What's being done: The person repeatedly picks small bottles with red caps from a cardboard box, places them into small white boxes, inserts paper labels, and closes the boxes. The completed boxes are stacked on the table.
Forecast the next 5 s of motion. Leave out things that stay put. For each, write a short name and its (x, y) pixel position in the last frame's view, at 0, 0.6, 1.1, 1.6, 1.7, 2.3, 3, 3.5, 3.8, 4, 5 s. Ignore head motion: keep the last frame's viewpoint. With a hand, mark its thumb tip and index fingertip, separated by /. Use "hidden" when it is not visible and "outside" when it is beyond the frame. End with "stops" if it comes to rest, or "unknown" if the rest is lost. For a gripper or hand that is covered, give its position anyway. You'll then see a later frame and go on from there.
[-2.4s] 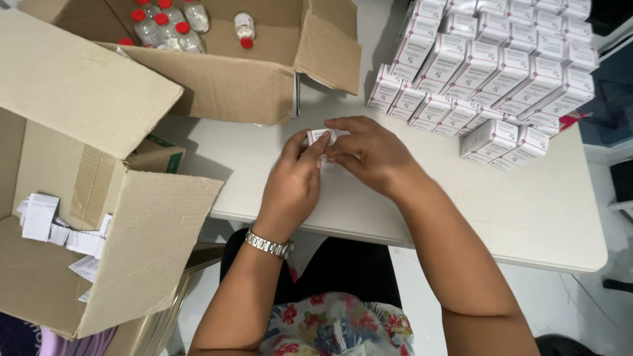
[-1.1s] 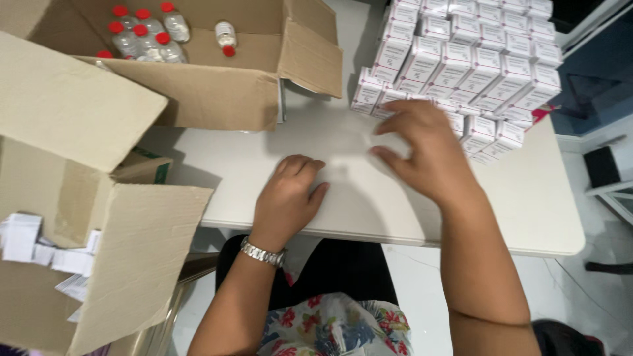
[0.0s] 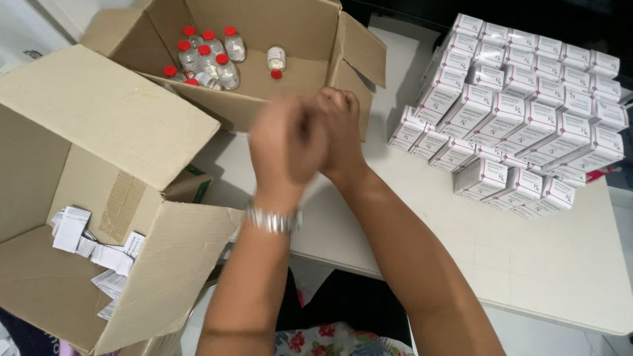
small bottle with red cap: hidden hidden hidden (292, 18) (311, 52) (330, 188) (324, 187) (326, 186) (328, 186) (349, 191) (391, 189)
folded paper leaflet: (71, 228) (71, 228) (71, 228) (71, 228) (71, 228) (71, 228) (46, 203) (23, 181) (295, 216) (324, 204) (368, 193)
left hand: (316, 113)/(310, 110) (242, 84)/(237, 75) (238, 68)/(229, 57) (275, 19)/(271, 6) (285, 52)/(290, 40) (321, 184)/(338, 180) (99, 239)/(96, 212) outside (281, 220)/(277, 210) (316, 201)/(310, 199) (284, 235)/(274, 217)
right hand: (293, 137)/(296, 105) (286, 145)/(295, 113) (286, 145)/(296, 113) (296, 129)/(313, 97) (327, 113)/(343, 87) (337, 103)/(340, 104) (254, 218)/(267, 216) (272, 185)/(284, 186) (324, 200)/(320, 174) (344, 197)/(339, 182) (384, 198)/(384, 171)

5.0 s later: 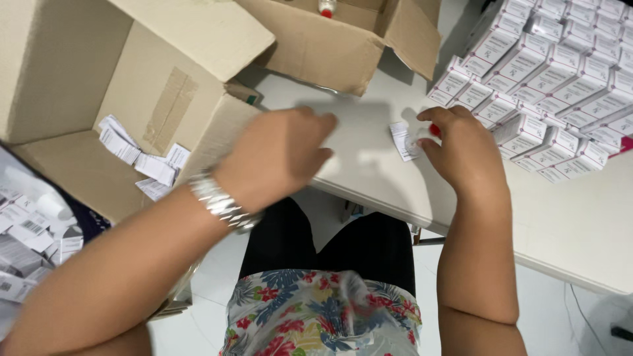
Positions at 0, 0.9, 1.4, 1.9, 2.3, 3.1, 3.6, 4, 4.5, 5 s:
white medicine box: hidden hidden hidden (44, 271) (101, 186) (378, 163) (363, 149) (364, 146) (372, 135) (360, 158)
left hand: (327, 155)/(319, 138) (52, 245)/(50, 204) (39, 251)/(31, 224) (30, 255)/(21, 242) (48, 200)/(31, 166) (379, 152)/(376, 121) (353, 132)/(342, 111) (341, 143)/(324, 88) (372, 176)/(351, 104) (380, 164)/(365, 113)
right hand: (419, 142)/(423, 116) (250, 255)/(242, 231) (255, 253)/(244, 229) (271, 258)/(257, 232) (253, 258)/(245, 186) (380, 155)/(384, 144) (378, 163)/(385, 135) (383, 159)/(396, 133) (381, 160)/(400, 142) (367, 170)/(388, 151)

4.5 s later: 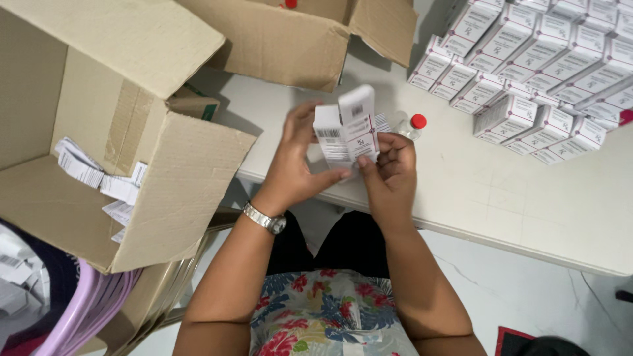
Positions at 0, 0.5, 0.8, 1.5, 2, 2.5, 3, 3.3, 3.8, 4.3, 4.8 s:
white medicine box: (347, 132) (335, 158) (339, 155) (352, 184) (347, 187) (345, 184) (343, 184) (344, 176) (332, 146) (335, 133) (339, 136)
left hand: (351, 176)/(319, 100) (358, 163)/(335, 109) (358, 169)/(335, 127) (350, 190)/(342, 187) (341, 193)/(346, 171) (361, 198)/(353, 180) (356, 195)/(350, 189) (356, 189)/(349, 178) (309, 131)/(303, 125) (349, 166)/(329, 121) (347, 159)/(342, 121)
right hand: (360, 157)/(378, 136) (346, 169)/(364, 148) (350, 186)/(353, 152) (357, 209)/(366, 180) (366, 186)/(363, 179) (359, 190)/(363, 182) (360, 183)/(360, 179) (357, 168)/(364, 156) (347, 166)/(359, 140) (330, 142)/(338, 107) (345, 139)/(365, 105)

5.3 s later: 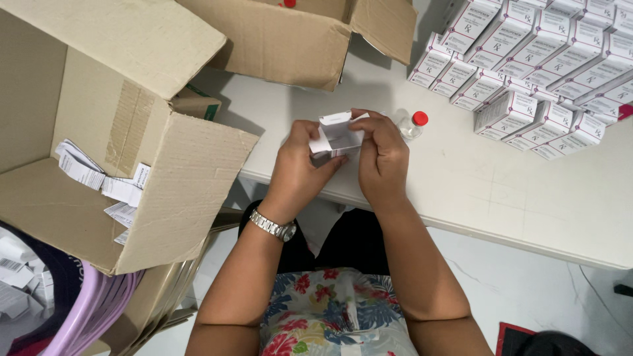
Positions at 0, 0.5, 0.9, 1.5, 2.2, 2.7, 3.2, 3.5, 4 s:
small bottle with red cap: (412, 126) (412, 126) (412, 126) (412, 126) (369, 117) (354, 128) (342, 137) stops
folded paper leaflet: (382, 129) (382, 129) (382, 129) (382, 129) (382, 129) (383, 127) (383, 125) (395, 86) (334, 119)
left hand: (344, 157)/(317, 136) (345, 157)/(328, 130) (344, 162)/(326, 113) (351, 163)/(330, 119) stops
right hand: (372, 136)/(357, 125) (366, 141)/(353, 103) (340, 145)/(342, 117) (419, 133)/(427, 116) (363, 128)/(392, 91) (336, 144)/(339, 123) (382, 138)/(399, 112) (397, 92)/(398, 79) (351, 129)/(348, 119)

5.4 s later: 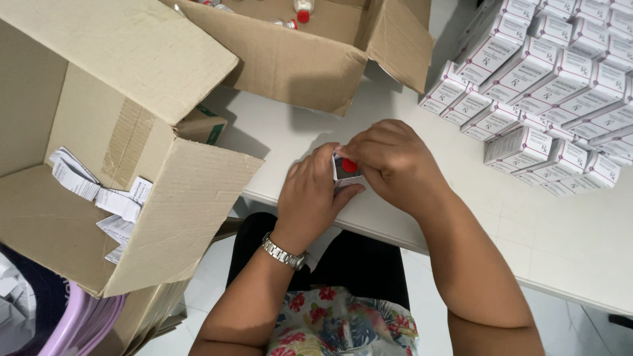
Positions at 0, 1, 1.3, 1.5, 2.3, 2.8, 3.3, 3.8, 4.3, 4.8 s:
folded paper leaflet: (341, 152) (342, 156) (350, 152) (354, 152) (352, 154) (354, 160) hidden hidden hidden hidden
left hand: (362, 189)/(336, 144) (361, 189)/(331, 148) (360, 187)/(331, 148) (361, 186)/(329, 151) (362, 187)/(331, 153) (358, 188)/(312, 157) (351, 184)/(327, 154) (346, 184)/(334, 160) (349, 184)/(332, 158) (348, 187)/(328, 156)
right hand: (355, 157)/(345, 153) (354, 155)/(357, 149) (360, 148)/(366, 145) (369, 149)/(368, 137) (360, 167)/(361, 159) (365, 146)/(360, 138) (351, 152)/(358, 133) (358, 152)/(360, 145) (346, 176)/(346, 167) (348, 170)/(347, 159)

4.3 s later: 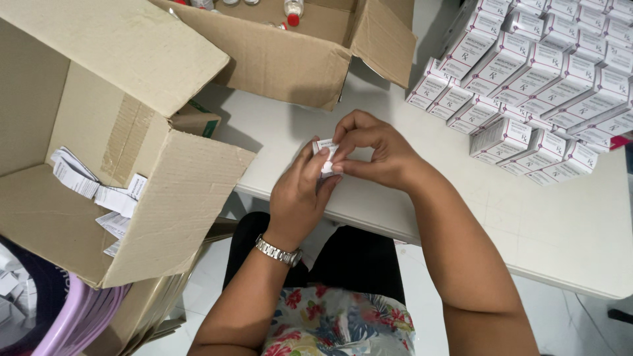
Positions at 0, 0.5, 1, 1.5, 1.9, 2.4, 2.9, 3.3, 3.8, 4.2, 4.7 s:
white medicine box: (326, 159) (330, 163) (329, 162) (336, 159) (397, 140) (469, 130) (479, 133) stops
folded paper leaflet: (74, 175) (74, 175) (74, 175) (74, 175) (74, 175) (74, 175) (74, 175) (74, 175) (66, 148) (73, 148) (312, 169)
left hand: (339, 177)/(322, 150) (339, 179)/(318, 148) (338, 180)/(320, 146) (341, 178)/(330, 151) (382, 160)/(385, 134) (447, 142)/(461, 122) (389, 186)/(400, 152) (247, 223)/(249, 211) (109, 156)/(76, 139) (76, 151)/(48, 119) (326, 168)/(314, 142)
right hand: (337, 168)/(336, 160) (337, 162)/(337, 152) (335, 166)/(336, 159) (343, 175)/(339, 160) (397, 138)/(398, 130) (377, 126)/(376, 118) (364, 130)/(368, 123) (331, 161)/(322, 152) (332, 157)/(320, 147) (330, 162)/(320, 150) (353, 132)/(346, 123)

